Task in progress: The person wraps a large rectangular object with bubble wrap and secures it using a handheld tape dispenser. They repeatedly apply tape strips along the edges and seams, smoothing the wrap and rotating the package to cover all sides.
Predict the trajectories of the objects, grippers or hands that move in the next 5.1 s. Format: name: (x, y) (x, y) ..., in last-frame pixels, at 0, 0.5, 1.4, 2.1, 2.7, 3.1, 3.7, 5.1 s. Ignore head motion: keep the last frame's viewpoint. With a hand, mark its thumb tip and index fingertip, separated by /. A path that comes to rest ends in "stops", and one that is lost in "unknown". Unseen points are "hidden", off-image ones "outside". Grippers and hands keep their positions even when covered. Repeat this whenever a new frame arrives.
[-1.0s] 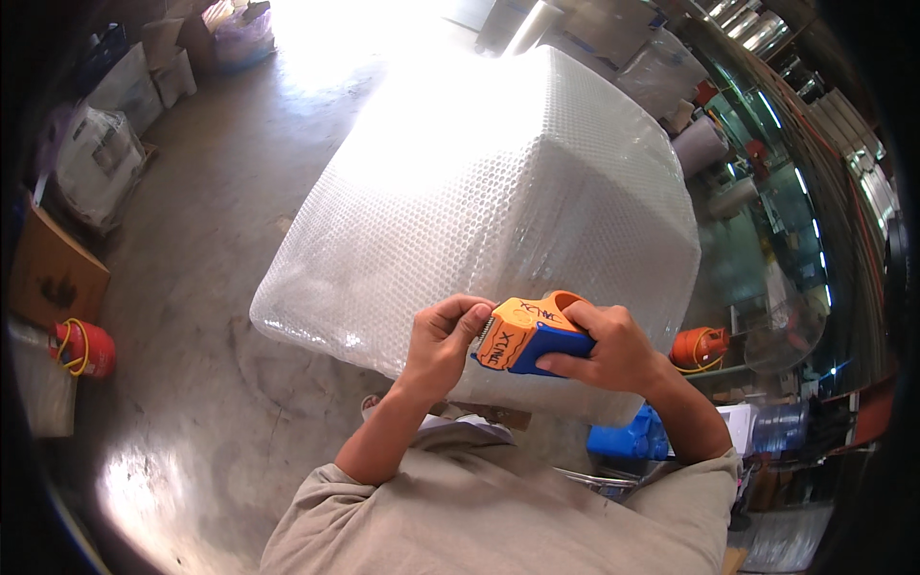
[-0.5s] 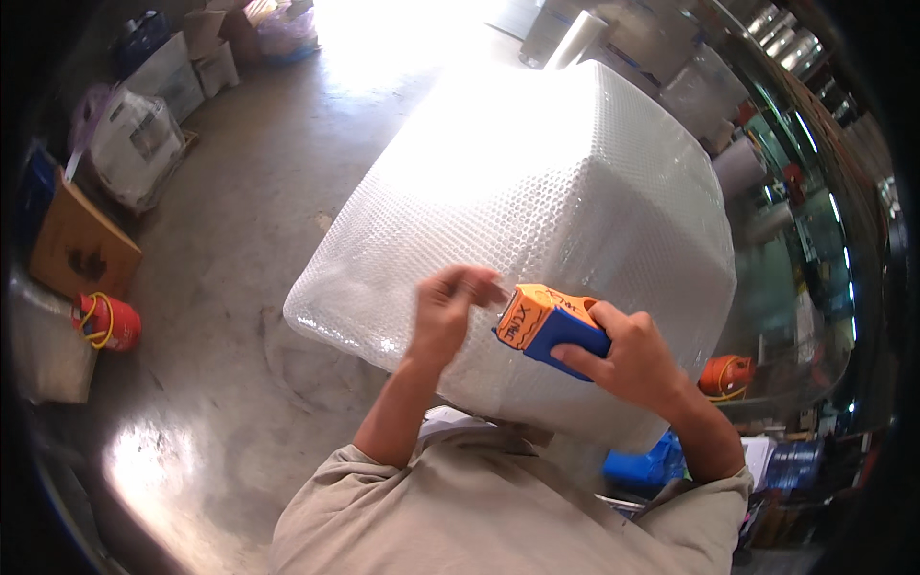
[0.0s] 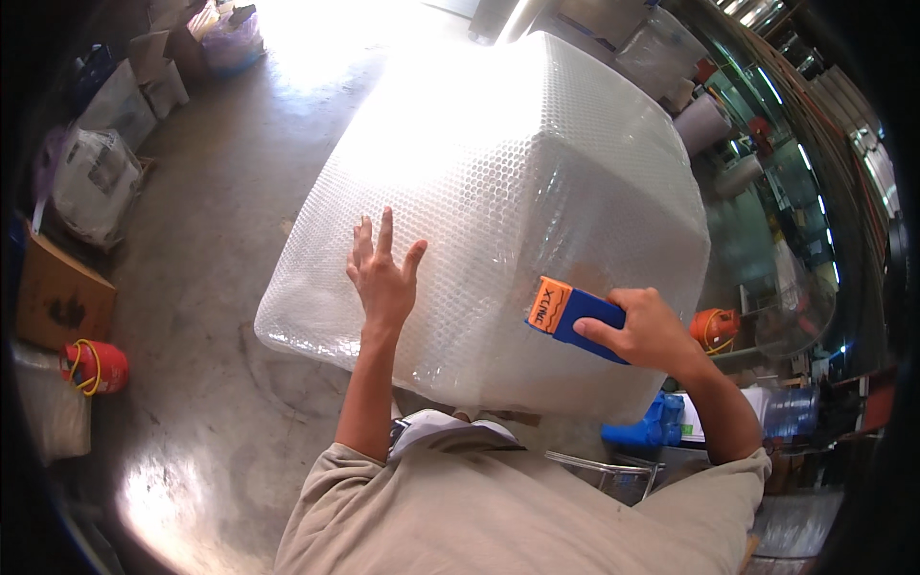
orange and blue tape dispenser: (578, 318) (626, 322) (656, 414) (667, 347) (673, 350) (713, 337) (742, 353) (693, 354)
large bubble-wrapped package: (496, 223) (508, 237) (614, 272) (558, 250) (551, 254) (515, 249) (515, 249) (535, 262)
left hand: (427, 246)/(391, 212) (541, 354)/(541, 281) (630, 389)/(632, 387) (592, 301)/(591, 296) (639, 358)/(645, 334) (630, 377)/(614, 353) (633, 357)/(622, 325) (638, 363)/(636, 315)
right hand: (576, 326)/(603, 316) (616, 329)/(645, 319) (665, 432)/(672, 413) (675, 356)/(672, 344) (683, 357)/(677, 343) (722, 346)/(718, 325) (757, 364)/(753, 329) (696, 355)/(701, 346)

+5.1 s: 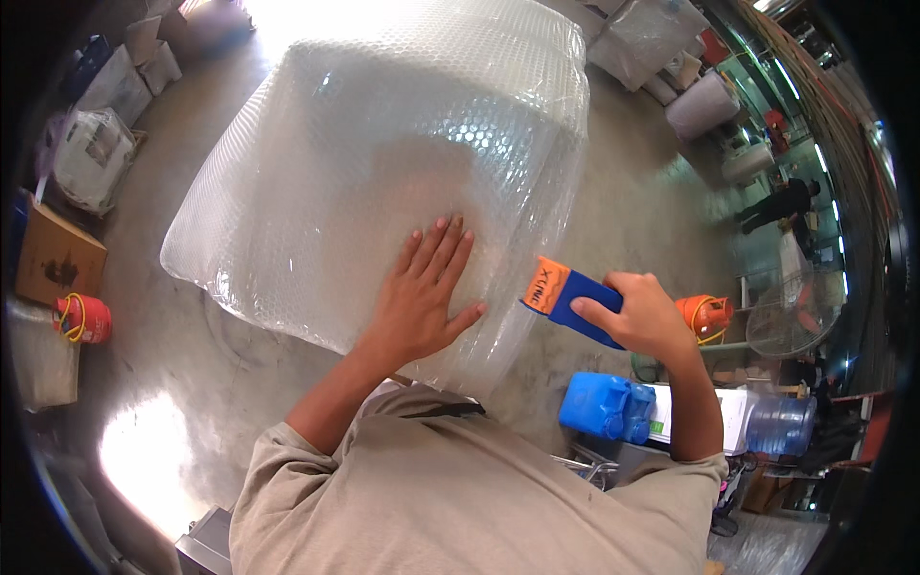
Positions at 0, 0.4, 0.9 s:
left hand: (479, 304)/(463, 233) (520, 334)/(504, 297) (484, 322)/(485, 290)
right hand: (570, 301)/(598, 294) (587, 311)/(600, 293) (592, 313)/(596, 308)

